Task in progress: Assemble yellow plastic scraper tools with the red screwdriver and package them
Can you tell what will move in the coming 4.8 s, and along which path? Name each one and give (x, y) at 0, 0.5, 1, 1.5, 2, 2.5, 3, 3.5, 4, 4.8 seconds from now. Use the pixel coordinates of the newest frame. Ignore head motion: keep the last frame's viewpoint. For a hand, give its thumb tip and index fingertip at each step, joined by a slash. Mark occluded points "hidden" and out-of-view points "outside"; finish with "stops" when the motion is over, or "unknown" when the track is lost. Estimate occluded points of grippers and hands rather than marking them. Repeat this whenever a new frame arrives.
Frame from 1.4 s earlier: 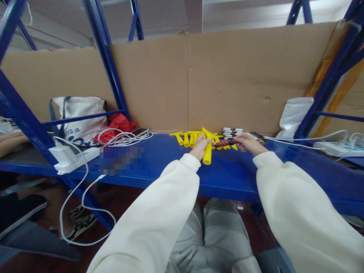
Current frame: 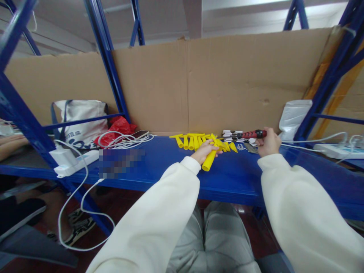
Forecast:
red and black screwdriver: (249, 134) (249, 133) (249, 133) (247, 130) (246, 130) (246, 132) (246, 131) (246, 131) (243, 130) (242, 130)
left hand: (222, 146)/(216, 137) (220, 149)/(216, 138) (219, 149)/(214, 137) (217, 149)/(214, 138) (216, 148)/(213, 136) (216, 148)/(212, 136) (214, 148)/(212, 136) stops
right hand: (263, 129)/(269, 131) (263, 129)/(268, 129) (263, 116)/(261, 127) (261, 118)/(265, 129) (255, 122)/(259, 126) (255, 122)/(260, 126) (260, 117)/(256, 126) (257, 120)/(260, 130) (258, 118)/(259, 130) (255, 120)/(258, 129)

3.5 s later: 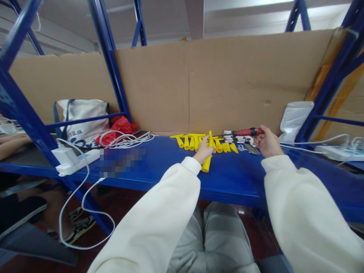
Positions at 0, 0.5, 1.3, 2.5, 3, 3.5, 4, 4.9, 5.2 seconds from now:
right hand: (258, 121)/(262, 131) (259, 118)/(261, 131) (256, 121)/(259, 130) (257, 120)/(255, 131) (254, 122)/(258, 131) (256, 120)/(254, 129) (255, 122)/(259, 131) (257, 120)/(260, 133) (256, 120)/(257, 129)

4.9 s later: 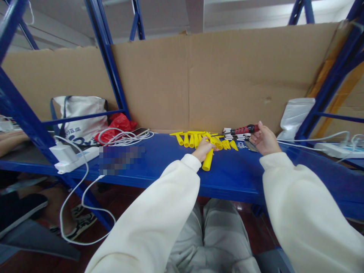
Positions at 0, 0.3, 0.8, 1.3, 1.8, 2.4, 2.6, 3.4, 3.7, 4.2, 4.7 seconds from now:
red and black screwdriver: (242, 130) (243, 127) (243, 130) (244, 127) (245, 130) (245, 128) (245, 130) (239, 141) (226, 148) (224, 151) (224, 151)
left hand: (217, 147)/(212, 137) (216, 147)/(212, 137) (216, 147)/(212, 137) (217, 147)/(212, 137) (217, 146)/(212, 137) (217, 146)/(212, 137) (218, 146)/(212, 137) (214, 142)/(204, 130) (210, 142)/(210, 129) (210, 149)/(212, 139) (209, 149)/(209, 140)
right hand: (257, 117)/(260, 130) (256, 117)/(257, 126) (257, 118)/(256, 128) (257, 118)/(260, 128) (251, 121)/(258, 129) (250, 119)/(255, 126) (248, 121)/(254, 129) (242, 129)/(248, 135) (228, 142)/(238, 148) (231, 146)/(238, 151) unknown

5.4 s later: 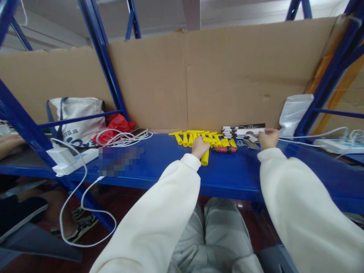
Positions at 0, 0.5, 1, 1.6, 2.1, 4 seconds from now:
yellow plastic scraper: (205, 152) (210, 152) (202, 139) (218, 143) (226, 153) (235, 155)
black and white packaging card: (252, 129) (240, 124) (234, 127) (218, 138) (219, 136) (216, 137)
left hand: (205, 144)/(204, 139) (209, 145)/(209, 143) (195, 134)/(194, 132) (206, 134)/(207, 133) (210, 130)/(214, 129) (205, 133)/(201, 132)
right hand: (257, 133)/(264, 130) (243, 127)/(250, 129) (237, 127)/(244, 131) (223, 137)/(232, 139) (222, 138)/(232, 139) (221, 145)/(217, 144)

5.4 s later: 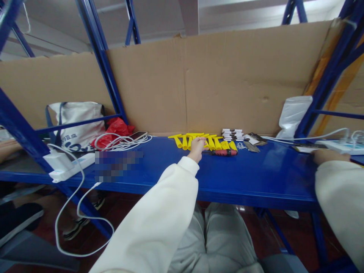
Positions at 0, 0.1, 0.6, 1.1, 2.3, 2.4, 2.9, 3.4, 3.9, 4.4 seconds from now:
yellow plastic scraper: (217, 142) (217, 142) (217, 142) (217, 142) (214, 141) (214, 141) (212, 141) (211, 141) (213, 139) (216, 134)
left hand: (207, 139)/(205, 138) (207, 141)/(206, 139) (208, 149)/(210, 146) (213, 151)/(212, 151) unknown

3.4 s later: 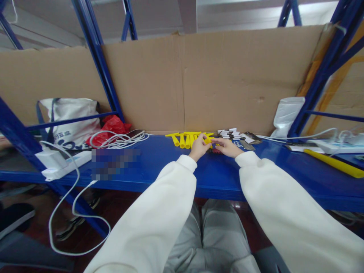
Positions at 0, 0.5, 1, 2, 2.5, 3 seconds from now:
yellow plastic scraper: (208, 140) (210, 137) (213, 133) (213, 137) (210, 140) (210, 141)
left hand: (210, 144)/(207, 140) (207, 140)/(206, 135) (206, 133)/(203, 129) (210, 145)/(209, 143) (207, 143)/(205, 142) (210, 147)/(208, 146)
right hand: (214, 147)/(207, 142) (222, 141)/(216, 138) (228, 134)/(226, 136) (218, 136)/(220, 135) (214, 141)/(212, 141) (245, 142)/(253, 143)

